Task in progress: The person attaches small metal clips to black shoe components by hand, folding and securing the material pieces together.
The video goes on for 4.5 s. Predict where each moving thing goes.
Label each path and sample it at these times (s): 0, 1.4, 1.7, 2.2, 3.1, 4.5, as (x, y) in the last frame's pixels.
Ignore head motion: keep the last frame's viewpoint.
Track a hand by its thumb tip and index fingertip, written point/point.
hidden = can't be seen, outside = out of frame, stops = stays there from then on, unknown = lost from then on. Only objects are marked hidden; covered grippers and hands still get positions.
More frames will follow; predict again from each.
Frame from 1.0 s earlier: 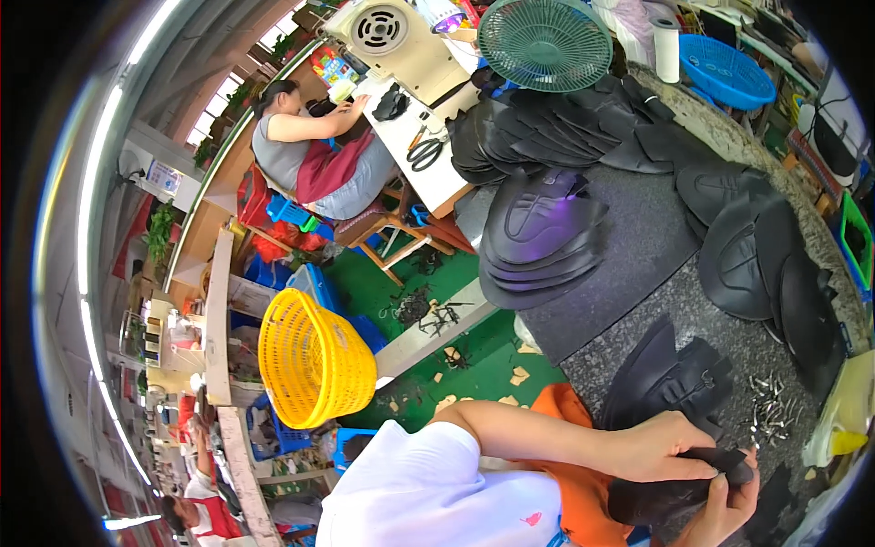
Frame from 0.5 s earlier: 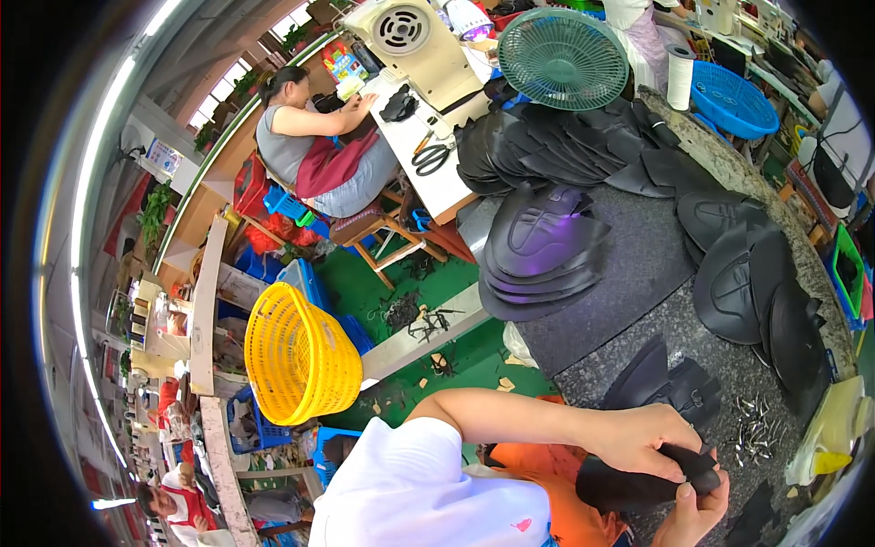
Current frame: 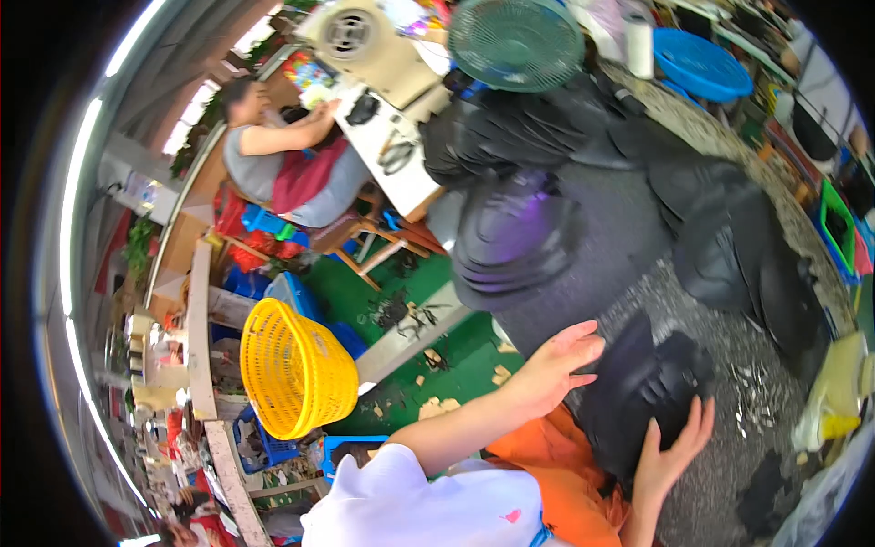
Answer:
stack of flat black shoe uppers: (789, 317) (789, 317) (800, 313) (734, 266) (716, 279) (716, 279)
single black shoe upper: hidden hidden hidden hidden (603, 389) (643, 436)
left hand: (597, 345)/(590, 323) (693, 254)/(734, 246) (768, 261)/(788, 275) (678, 306)/(688, 249) (593, 321)/(601, 296) (638, 421)/(666, 368)
right hand: (663, 427)/(703, 399) (662, 442)/(670, 433) (664, 441)/(670, 436) (657, 444)/(663, 437) (682, 443)/(690, 436) (733, 441)/(749, 433)

